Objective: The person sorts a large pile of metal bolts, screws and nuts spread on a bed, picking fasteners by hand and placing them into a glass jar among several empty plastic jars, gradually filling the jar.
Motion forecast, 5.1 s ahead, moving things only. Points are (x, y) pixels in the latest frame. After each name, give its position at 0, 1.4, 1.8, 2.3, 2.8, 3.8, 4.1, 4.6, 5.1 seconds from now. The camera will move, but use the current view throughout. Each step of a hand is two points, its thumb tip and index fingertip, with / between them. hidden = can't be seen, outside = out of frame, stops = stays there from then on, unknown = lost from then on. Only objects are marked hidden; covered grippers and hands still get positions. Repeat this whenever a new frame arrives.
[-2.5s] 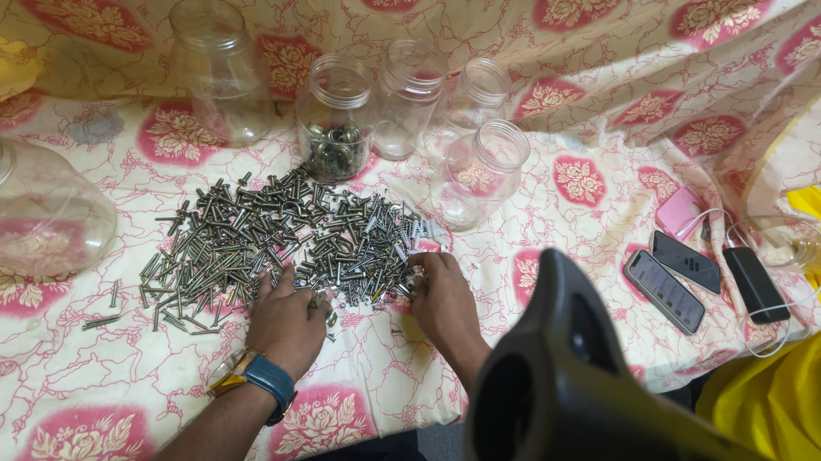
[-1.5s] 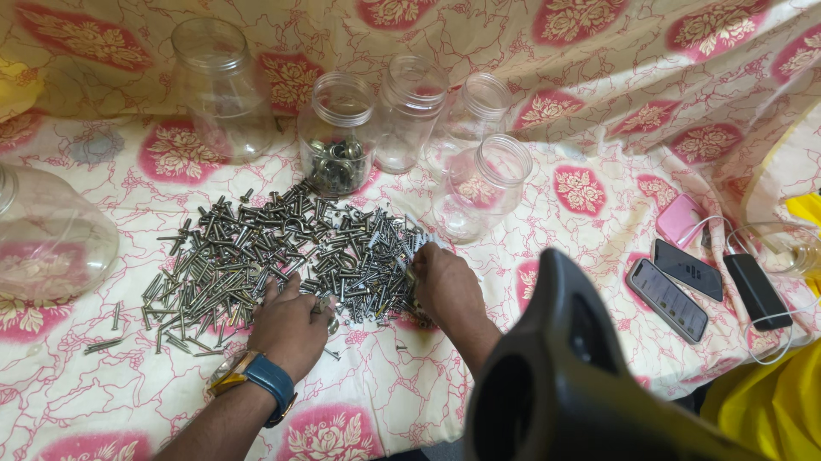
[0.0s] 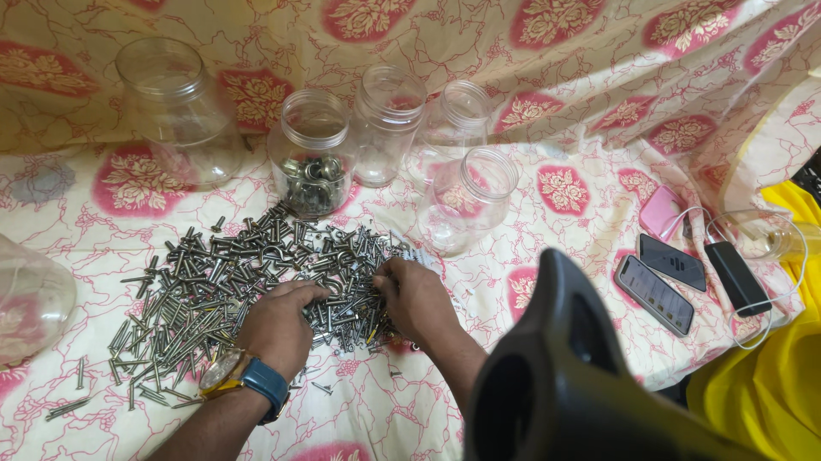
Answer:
left hand: (298, 317)/(328, 292) (285, 325)/(322, 300) (284, 320)/(323, 299) (286, 321)/(322, 301) (286, 320)/(322, 302) (286, 321)/(314, 298) (310, 351)/(341, 341) (327, 380)/(357, 345) (315, 361)/(331, 333)
right hand: (376, 279)/(381, 277) (406, 298)/(389, 270) (415, 295)/(410, 253) (425, 298)/(419, 261) (413, 303)/(391, 257) (378, 321)/(367, 301) (375, 360)/(361, 345) (391, 342)/(385, 330) (394, 340)/(388, 325)

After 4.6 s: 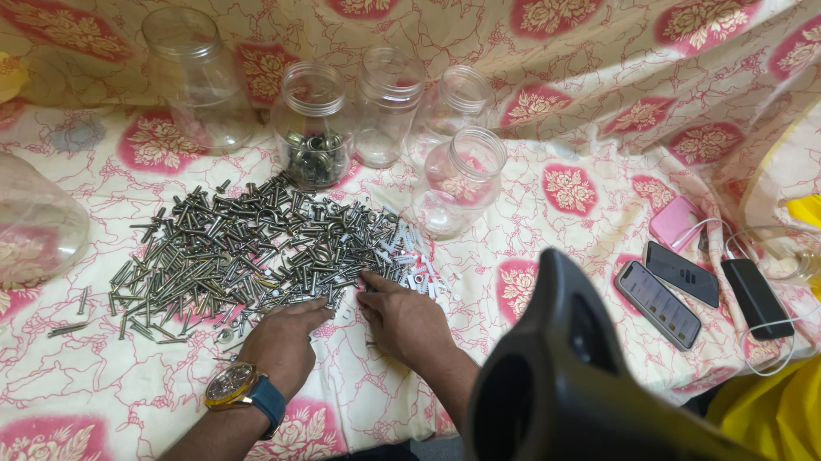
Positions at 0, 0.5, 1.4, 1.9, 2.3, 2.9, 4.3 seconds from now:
round shiny metal fitting: hidden hidden (203, 296) (183, 302) (169, 302) (204, 297) (236, 243)
left hand: (300, 339)/(334, 311) (290, 319)/(309, 295) (203, 304)/(192, 261) (174, 315)/(175, 272) (165, 310)/(160, 274) (202, 288)/(201, 260) (230, 252)/(245, 232)
right hand: (362, 307)/(360, 297) (362, 302)/(360, 290) (212, 293)/(212, 274) (190, 290)/(178, 277) (154, 301)/(148, 287) (192, 304)/(189, 274) (315, 199)/(290, 221)

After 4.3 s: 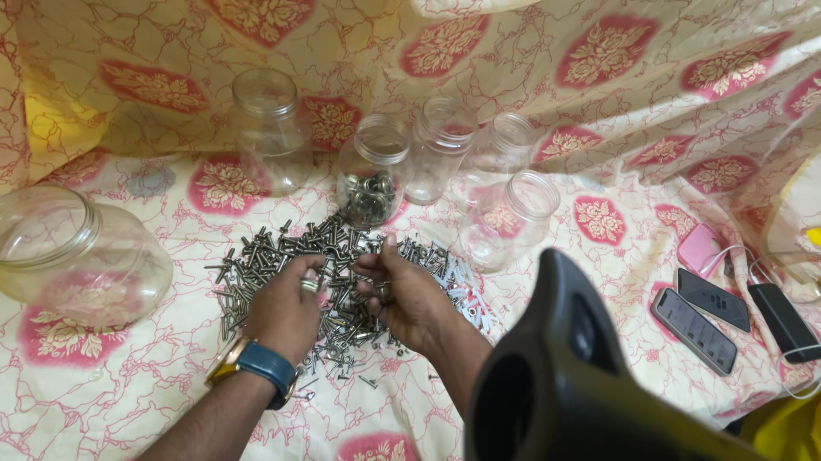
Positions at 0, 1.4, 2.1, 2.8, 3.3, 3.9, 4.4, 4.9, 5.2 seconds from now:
round shiny metal fitting: (309, 284) (355, 158) (366, 135) (369, 127) (372, 129) hidden hidden hidden hidden
round shiny metal fitting: (376, 245) (394, 155) (399, 134) (400, 132) hidden hidden hidden hidden hidden
left hand: (306, 293)/(316, 272) (367, 167)/(351, 155) (386, 139)/(355, 131) (387, 128)/(360, 128) (390, 129)/(363, 127) (371, 156)/(350, 143) (353, 279)/(326, 253) (344, 346)/(323, 290) (333, 359)/(332, 303)
right hand: (390, 242)/(364, 263) (393, 160)/(393, 150) (395, 134)/(410, 127) (391, 134)/(410, 116) (394, 131)/(408, 112) (408, 171)/(415, 166) (378, 302)/(390, 281) (371, 339)/(377, 298) (373, 352)/(368, 300)

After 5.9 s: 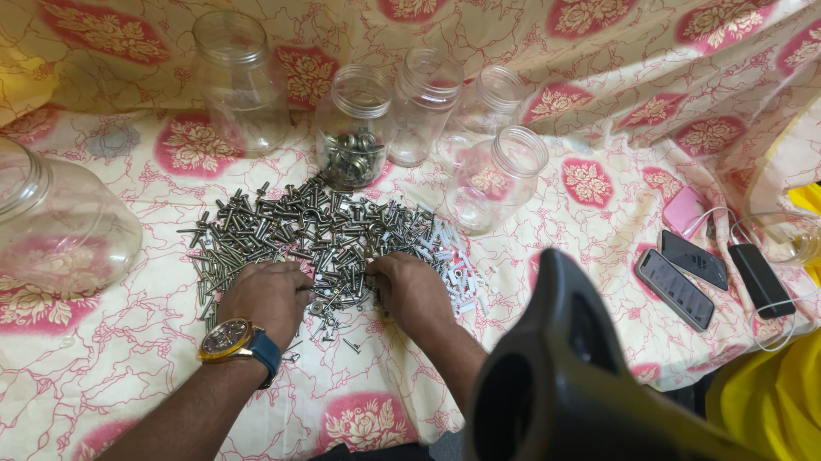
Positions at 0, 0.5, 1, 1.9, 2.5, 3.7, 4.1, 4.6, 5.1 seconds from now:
round shiny metal fitting: hidden hidden (298, 280) (341, 262) (345, 242) (344, 248) (341, 248) (338, 251) (337, 241)
left hand: (308, 296)/(307, 286) (310, 294)/(308, 292) (314, 285)/(305, 281) (371, 278)/(364, 243) (352, 250)/(359, 229) (350, 259)/(358, 241) (346, 257)/(349, 242) (345, 256)/(346, 244) (350, 243)/(352, 239)
right hand: (374, 278)/(369, 270) (385, 267)/(385, 255) (376, 245)/(384, 225) (364, 260)/(363, 256) (339, 265)/(349, 226) (351, 265)/(356, 242) (344, 264)/(351, 238) (344, 265)/(347, 244) (351, 264)/(354, 246)

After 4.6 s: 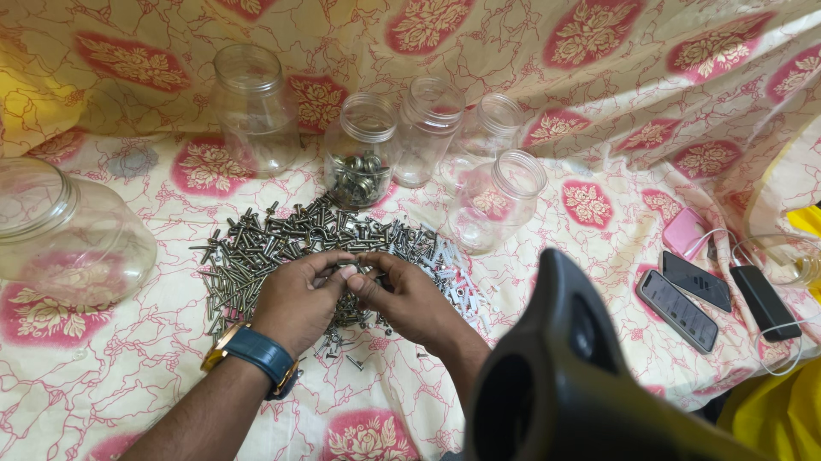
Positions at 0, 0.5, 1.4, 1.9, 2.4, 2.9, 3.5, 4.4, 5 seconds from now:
round shiny metal fitting: (343, 268) (342, 258) (318, 248) (311, 251) (324, 251) (334, 253) (338, 222) (346, 114) (355, 106)
round shiny metal fitting: (364, 270) (367, 266) (373, 266) (378, 257) (374, 257) (376, 261) (385, 233) (381, 125) (377, 107)
left hand: (349, 273)/(351, 261) (355, 260)/(357, 256) (336, 234)/(342, 254) (332, 251)/(305, 240) (342, 262)/(314, 228) (353, 267)/(333, 237) (357, 235)/(339, 198) (361, 132)/(346, 92) (368, 117)/(355, 97)
right hand: (349, 281)/(352, 261) (355, 280)/(359, 263) (364, 273)/(368, 271) (381, 271)/(382, 248) (372, 274)/(379, 254) (370, 281)/(384, 245) (381, 250)/(389, 216) (384, 139)/(392, 117) (382, 110)/(386, 104)

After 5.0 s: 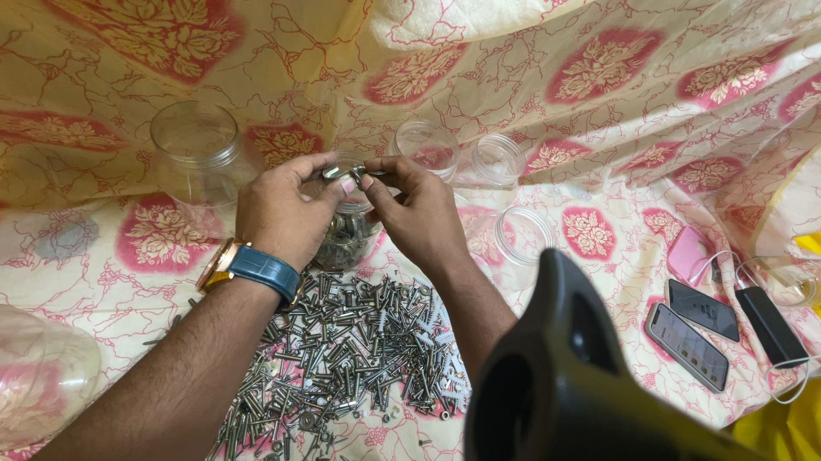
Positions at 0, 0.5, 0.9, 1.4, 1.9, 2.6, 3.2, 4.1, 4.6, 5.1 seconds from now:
left hand: (347, 185)/(330, 159) (348, 183)/(329, 148) (352, 192)/(332, 151) (350, 206)/(333, 171) (350, 289)/(328, 248) (335, 408)/(323, 362) (334, 404)/(332, 371) (338, 393)/(335, 374) (333, 392)/(333, 373) (344, 398)/(333, 374)
right hand: (364, 180)/(368, 166) (368, 187)/(368, 165) (367, 191)/(372, 155) (377, 210)/(382, 188) (381, 302)/(391, 272) (363, 415)/(361, 373) (364, 409)/(359, 371) (373, 393)/(364, 377) (374, 392)/(362, 377) (374, 369)/(372, 357)

